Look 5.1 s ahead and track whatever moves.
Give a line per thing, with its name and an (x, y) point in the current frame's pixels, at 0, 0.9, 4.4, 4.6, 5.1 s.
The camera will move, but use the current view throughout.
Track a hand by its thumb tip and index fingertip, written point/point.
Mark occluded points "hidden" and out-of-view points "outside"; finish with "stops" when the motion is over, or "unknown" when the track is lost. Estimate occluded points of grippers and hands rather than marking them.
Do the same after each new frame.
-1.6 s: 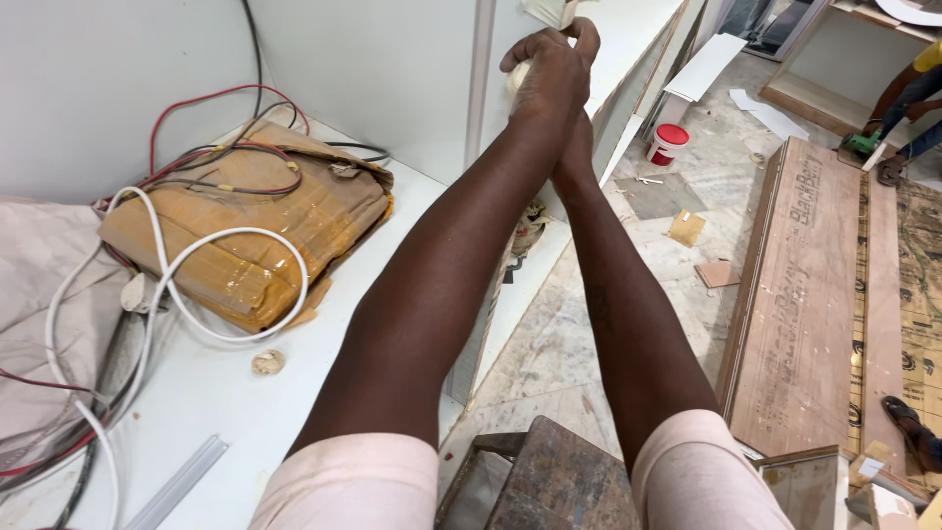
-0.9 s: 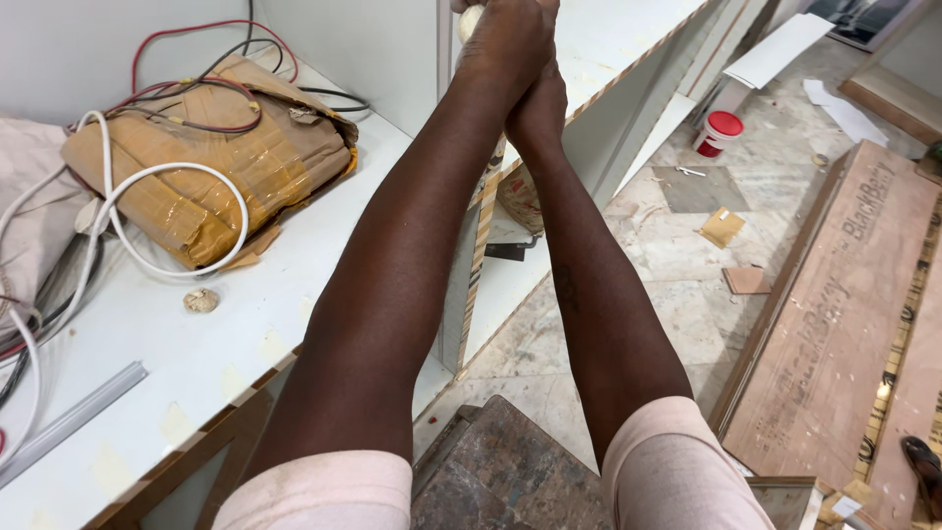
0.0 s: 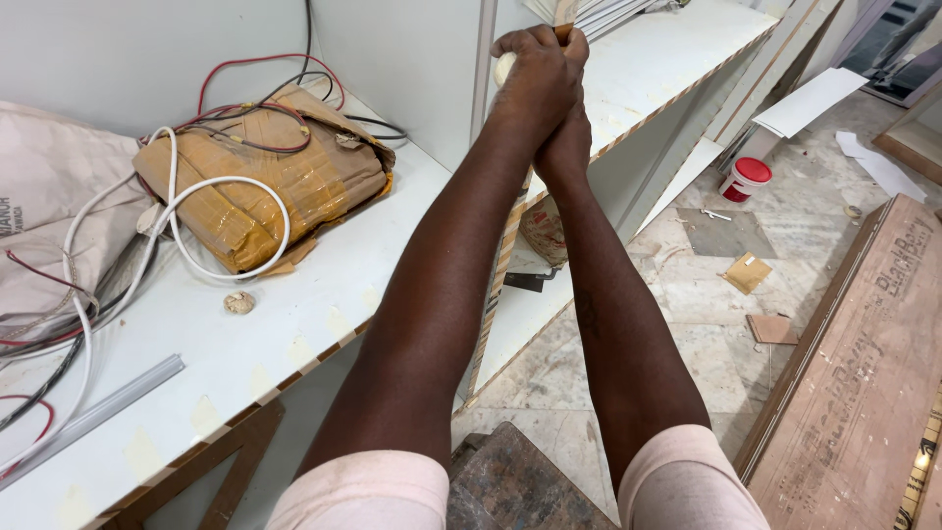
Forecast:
ball of crumpled masking tape: (505, 68) (528, 146) hidden hidden outside
left hand: (529, 84)/(554, 49) (551, 144)/(568, 93) outside outside outside
right hand: (524, 101)/(560, 72) (537, 134)/(559, 104) outside outside outside

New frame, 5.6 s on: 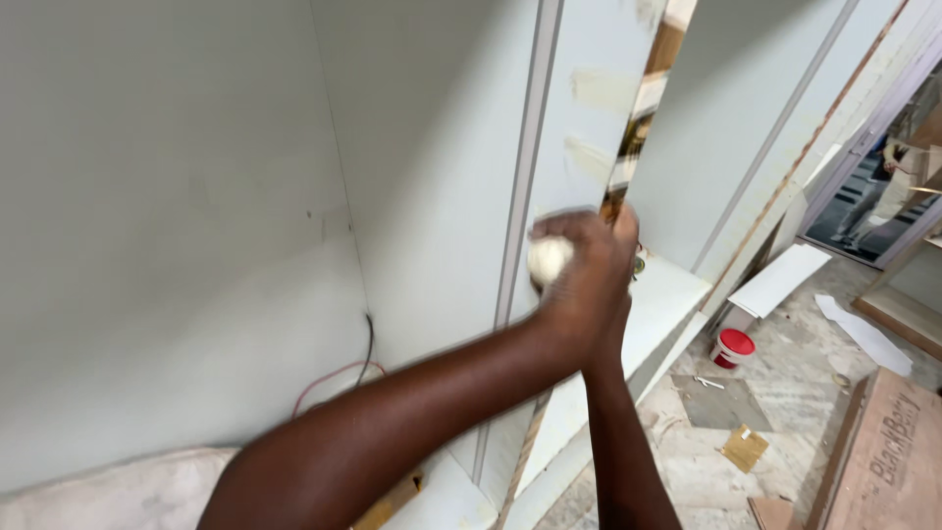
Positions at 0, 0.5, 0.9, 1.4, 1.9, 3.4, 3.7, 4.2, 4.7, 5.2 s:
ball of crumpled masking tape: (551, 261) outside hidden hidden hidden hidden hidden hidden hidden hidden
left hand: (549, 275)/(616, 210) outside unknown
right hand: (570, 270)/(585, 248) (589, 275)/(615, 252) (579, 269)/(618, 245) (673, 215)/(654, 202) unknown

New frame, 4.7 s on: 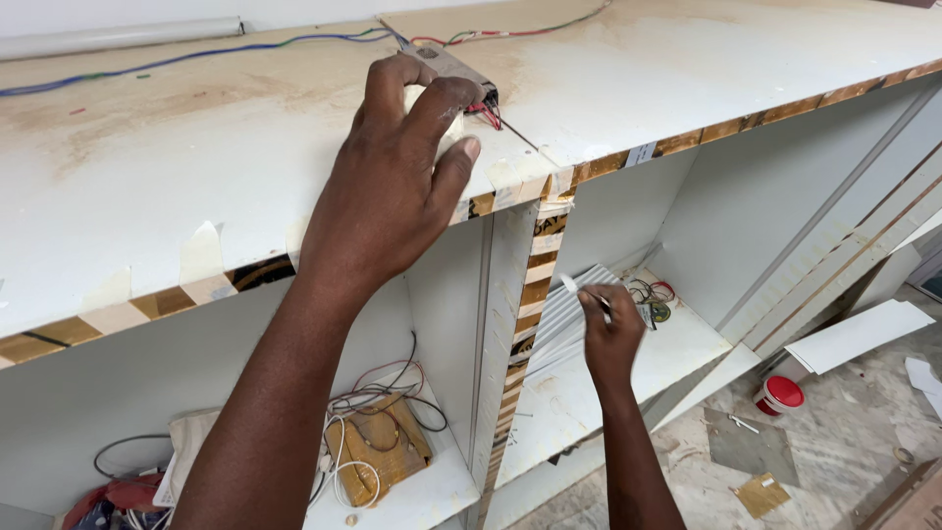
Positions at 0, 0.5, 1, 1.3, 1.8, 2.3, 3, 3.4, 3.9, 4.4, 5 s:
ball of crumpled masking tape: (434, 115) (458, 116) (454, 106) (454, 113) (435, 144) (407, 110) (428, 105) (426, 110) (421, 107) (435, 104) (424, 124)
strip of masking tape: (575, 289) (552, 115) (522, 55) (440, 49) hidden hidden hidden hidden hidden hidden hidden
left hand: (467, 149)/(467, 99) (483, 134)/(485, 67) (473, 130)/(469, 30) (466, 145)/(499, 70) (492, 205)/(432, 95) (481, 130)/(413, 64) (465, 156)/(407, 69) (468, 149)/(398, 59) (461, 143)/(396, 62) (469, 145)/(416, 57) (471, 154)/(408, 88)
right hand: (582, 293)/(585, 290) (539, 133)/(542, 126) (477, 56)/(476, 69) (471, 74)/(448, 70) (458, 81)/(450, 70) (550, 54)/(550, 49) (581, 125)/(554, 132) (584, 126)/(556, 127) (581, 129)/(556, 131) (574, 115)/(555, 124) (581, 114)/(567, 121)

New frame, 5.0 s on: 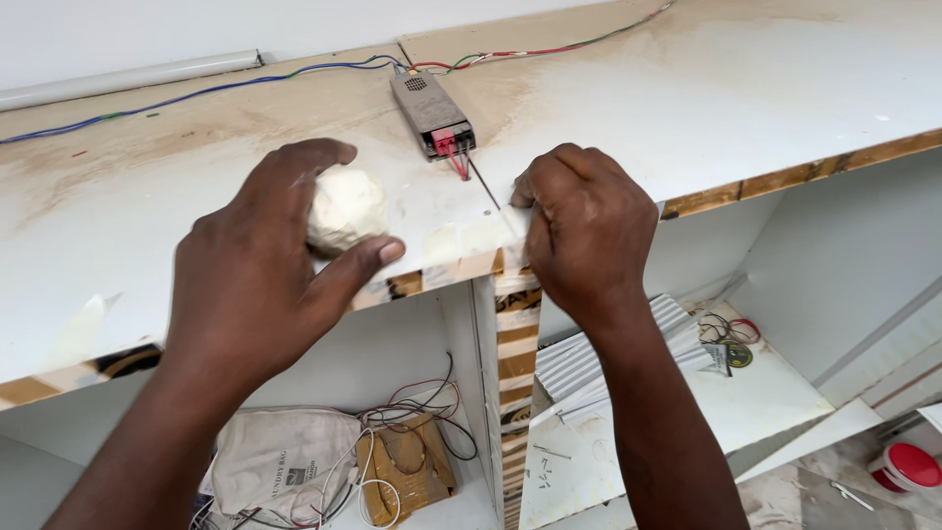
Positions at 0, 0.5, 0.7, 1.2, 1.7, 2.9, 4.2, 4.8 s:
ball of crumpled masking tape: (344, 209) (353, 222) (355, 219) (345, 190) (250, 184) (239, 182) stops
left hand: (398, 244)/(332, 165) (399, 265)/(344, 179) (402, 252)/(337, 171) (384, 229)/(297, 149) (297, 205)/(182, 125) (288, 211)/(169, 125) (298, 210)/(172, 114) (298, 211)/(163, 114)
right hand: (553, 189)/(533, 198) (557, 184)/(530, 194) (561, 191)/(535, 198) (544, 189)/(497, 197) (466, 165)/(469, 140) (494, 162)/(497, 115) (468, 161)/(486, 147) (484, 157)/(490, 137)

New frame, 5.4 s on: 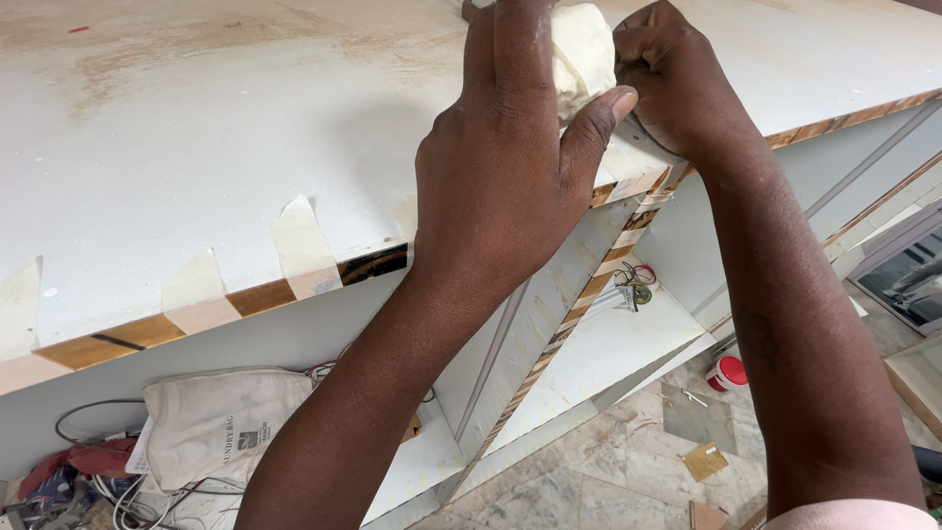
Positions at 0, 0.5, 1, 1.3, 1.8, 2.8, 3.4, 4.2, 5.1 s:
ball of crumpled masking tape: (581, 59) (584, 63) (584, 63) (596, 88) (604, 112) (600, 116) (599, 108) (600, 124) (604, 140)
strip of masking tape: (677, 172) (677, 172) (677, 172) (677, 172) (677, 172) (678, 164) (678, 208) (643, 218) (641, 227)
left hand: (620, 99)/outside (629, 103)/outside (615, 95)/(534, 2) (613, 130)/(561, 10) (616, 160)/(584, 57) (613, 163)/(585, 63) (609, 159)/(585, 38) (615, 176)/(623, 94) (611, 194)/(631, 109)
right hand: (622, 74)/(624, 73) (624, 73)/(624, 63) (655, 33)/(639, 28) (708, 96)/(674, 111) (683, 124)/(671, 126) (680, 179)/(691, 128) (674, 210)/(681, 218) (681, 212)/(677, 197) (651, 193)/(654, 182)

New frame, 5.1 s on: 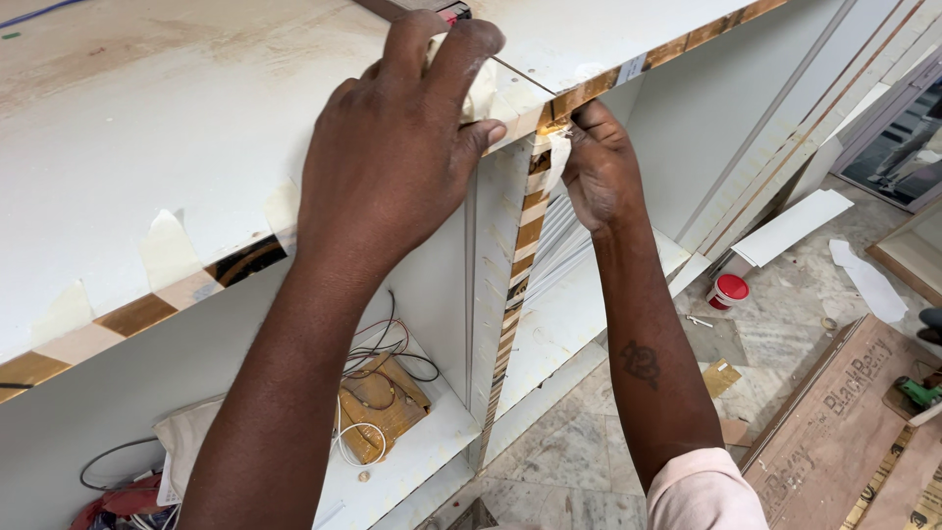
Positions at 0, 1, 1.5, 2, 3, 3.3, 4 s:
strip of masking tape: (556, 159) (556, 159) (555, 165) (518, 167) (507, 166) (506, 195) (502, 278)
left hand: (497, 132)/(483, 44) (495, 142)/(490, 60) (498, 137)/(487, 55) (496, 128)/(475, 42) (486, 126)/(455, 38) (499, 131)/(478, 43) (469, 91)/(477, 25)
right hand: (565, 128)/(565, 116) (612, 133)/(603, 134) (583, 130)/(575, 139) (516, 205)/(520, 200) (462, 185)/(463, 177) (354, 242)/(352, 233) (552, 261)/(566, 244)

